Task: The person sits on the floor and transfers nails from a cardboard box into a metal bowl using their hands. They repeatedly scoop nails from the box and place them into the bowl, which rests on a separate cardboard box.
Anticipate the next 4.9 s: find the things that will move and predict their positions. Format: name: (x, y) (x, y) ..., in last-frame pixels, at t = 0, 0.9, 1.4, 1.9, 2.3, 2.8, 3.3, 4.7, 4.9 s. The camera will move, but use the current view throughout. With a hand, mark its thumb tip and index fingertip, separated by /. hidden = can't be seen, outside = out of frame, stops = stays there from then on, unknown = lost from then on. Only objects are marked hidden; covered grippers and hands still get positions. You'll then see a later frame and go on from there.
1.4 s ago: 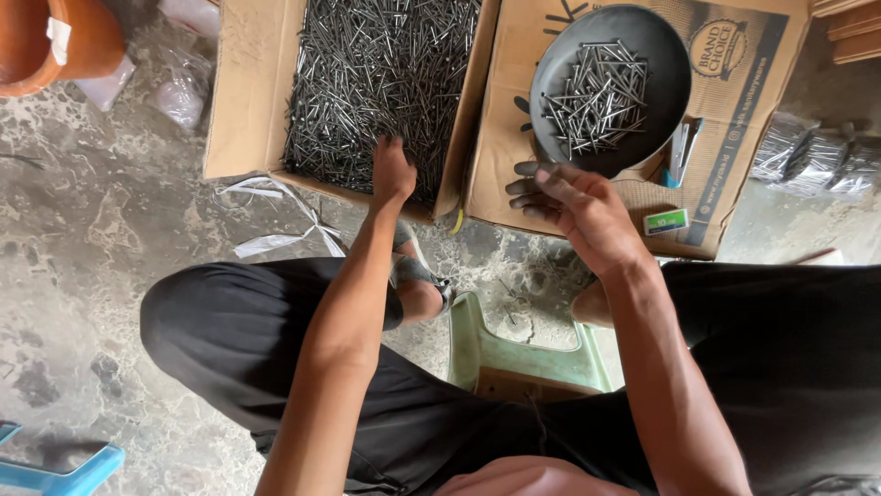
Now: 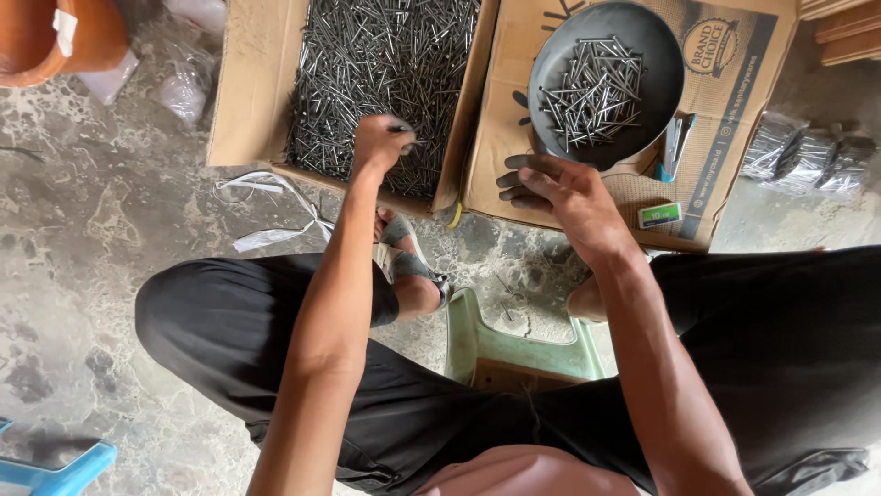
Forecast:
small bunch of steel nails: (407, 139) (585, 139) hidden hidden hidden hidden hidden hidden hidden
small bunch of steel nails: hidden hidden hidden hidden hidden (392, 143) (473, 151) hidden hidden
left hand: (414, 135)/(412, 130) (571, 113)/(562, 64) (407, 156)/(404, 143) (413, 162)/(417, 144) (404, 171)/(409, 165) (392, 145)/(390, 132) (474, 147)/(476, 127) (432, 125)/(418, 102) (434, 124)/(421, 105)
right hand: (520, 171)/(509, 162) (614, 141)/(608, 141) (542, 159)/(531, 151) (529, 162)/(519, 153) (524, 165)/(517, 155) (521, 166)/(517, 155) (508, 174)/(524, 134) (507, 165)/(500, 154) (504, 167)/(495, 155)

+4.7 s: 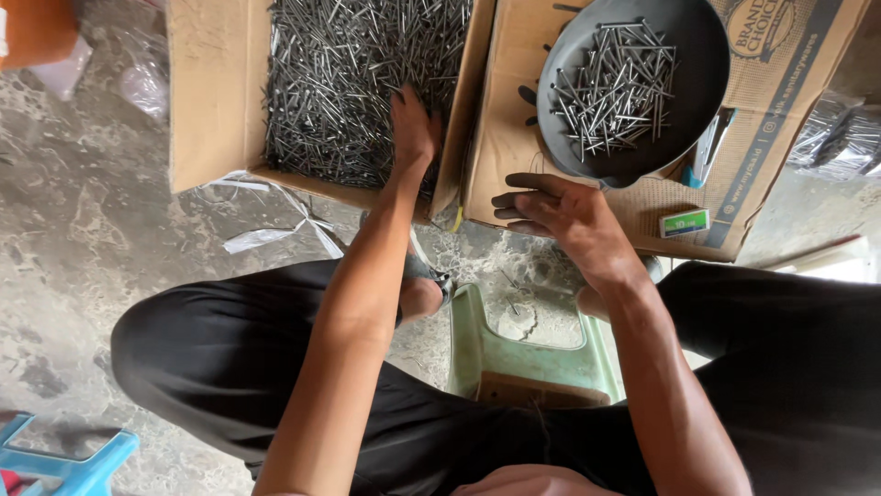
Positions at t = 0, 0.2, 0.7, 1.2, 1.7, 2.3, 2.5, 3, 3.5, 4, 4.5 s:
small bunch of steel nails: hidden hidden hidden (393, 131) (419, 133) (526, 185) (505, 198) (482, 130) hidden hidden hidden
left hand: (429, 114)/(412, 88) (431, 113)/(416, 91) (418, 132)/(415, 121) (394, 134)/(397, 137) (412, 139)/(414, 139) (538, 195)/(541, 166) (531, 186)/(535, 156) (500, 117)/(501, 99) (403, 177)/(398, 146) (399, 170)/(402, 152) (390, 154)/(392, 147)
right hand: (516, 202)/(507, 179) (512, 202)/(502, 180) (522, 201)/(514, 177) (520, 219)/(510, 192) (512, 223)/(508, 193) (548, 195)/(553, 182) (609, 164)/(604, 145) (614, 167)/(587, 167) (542, 197)/(532, 178) (532, 189)/(522, 170) (533, 205)/(525, 187)

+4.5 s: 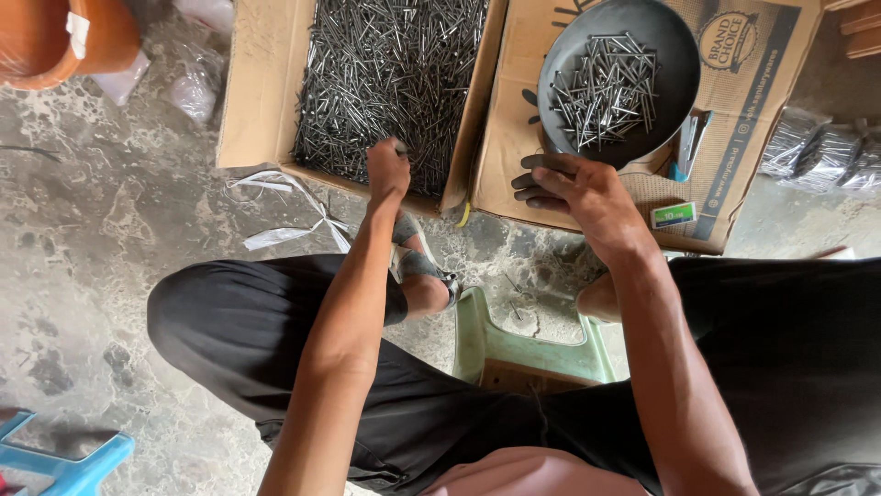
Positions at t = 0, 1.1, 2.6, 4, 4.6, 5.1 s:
small bunch of steel nails: (403, 150) (551, 146) hidden hidden hidden hidden
small bunch of steel nails: hidden hidden hidden (565, 157) (610, 136) hidden
left hand: (405, 156)/(407, 150) (546, 156)/(546, 108) (414, 178)/(415, 166) (564, 175)/(570, 164) (427, 122)/(421, 115) (412, 188)/(405, 170)
right hand: (532, 172)/(525, 162) (548, 171)/(543, 163) (537, 174)/(529, 160) (567, 152)/(571, 152) (632, 132)/(618, 134) (556, 162)/(549, 143)

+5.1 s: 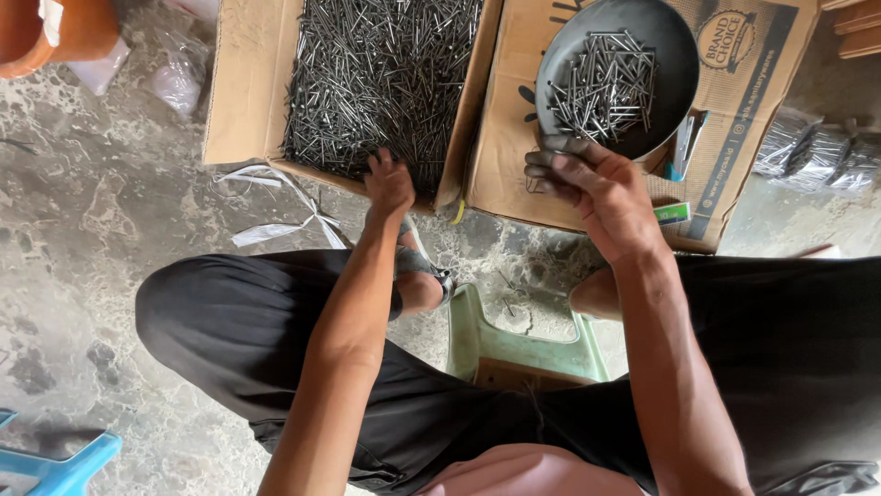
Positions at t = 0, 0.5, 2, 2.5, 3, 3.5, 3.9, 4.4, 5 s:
small bunch of steel nails: hidden hidden hidden hidden hidden hidden hidden (389, 54) (443, 108)
left hand: (406, 181)/(398, 163) (407, 177)/(407, 180) (582, 166)/(604, 110) (414, 133)/(413, 120) (399, 108)/(400, 86) (399, 68)/(381, 36) (373, 46)/(362, 30) (398, 63)/(398, 62) (445, 122)/(446, 127)
right hand: (555, 160)/(548, 140) (541, 166)/(533, 146) (598, 141)/(590, 139) (609, 135)/(592, 125) (499, 190)/(487, 178) (479, 189)/(469, 178) (478, 190)/(469, 179) (481, 187)/(471, 178) (495, 174)/(501, 137)

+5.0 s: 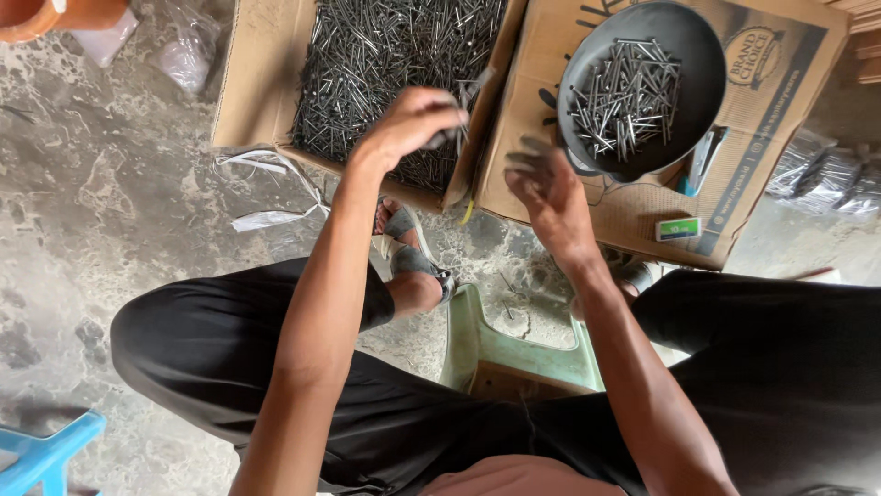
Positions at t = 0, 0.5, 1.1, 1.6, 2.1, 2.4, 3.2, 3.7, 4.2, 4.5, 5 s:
small bunch of steel nails: (463, 109) (542, 168) hidden hidden hidden hidden hidden hidden hidden hidden hidden
small bunch of steel nails: hidden hidden hidden hidden hidden hidden hidden (412, 35) (380, 79) (432, 111) (575, 143)
left hand: (463, 123)/(463, 128) (530, 184)/(526, 185) (432, 120)/(424, 95) (408, 74)/(411, 59) (395, 77)/(412, 36) (397, 74)/(414, 33) (407, 61)/(407, 47) (397, 87)/(419, 61) (390, 76)/(379, 72) (438, 105)/(436, 111) (582, 146)/(572, 145)
right hand: (512, 180)/(521, 142) (561, 152)/(543, 154) (648, 123)/(582, 112) (549, 164)/(522, 157) (535, 157)/(511, 151) (530, 159)/(506, 153) (522, 165)/(499, 159) (531, 169)/(507, 157) (526, 179)/(504, 170) (513, 186)/(512, 157) (576, 160)/(582, 148)

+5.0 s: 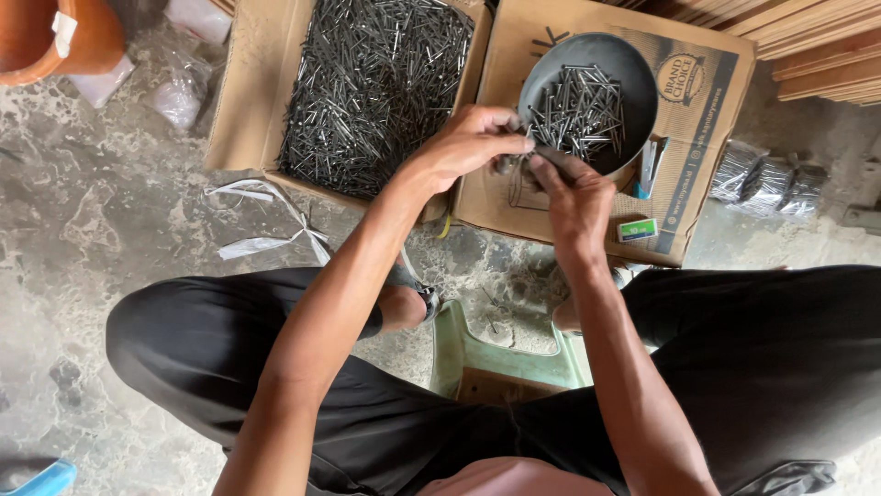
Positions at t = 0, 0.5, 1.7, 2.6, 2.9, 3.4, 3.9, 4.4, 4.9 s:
small bunch of steel nails: (529, 146) (577, 114) hidden hidden hidden hidden hidden hidden hidden
small bunch of steel nails: hidden hidden hidden hidden (371, 100) (392, 112) (521, 165) (580, 143) hidden
left hand: (534, 148)/(527, 149) (592, 99)/(588, 98) (399, 133)/(390, 117) (379, 103)/(384, 115) (362, 106)/(377, 112) (392, 101)/(395, 97) (519, 158)/(530, 153) (545, 121)/(555, 84) (391, 96)/(392, 78)
right hand: (531, 160)/(535, 150) (615, 138)/(612, 129) (470, 204)/(462, 187) (471, 204)/(465, 190) (472, 210)/(463, 196) (472, 212)/(465, 195) (557, 152)/(501, 160) (615, 133)/(564, 127) (590, 143)/(562, 131)

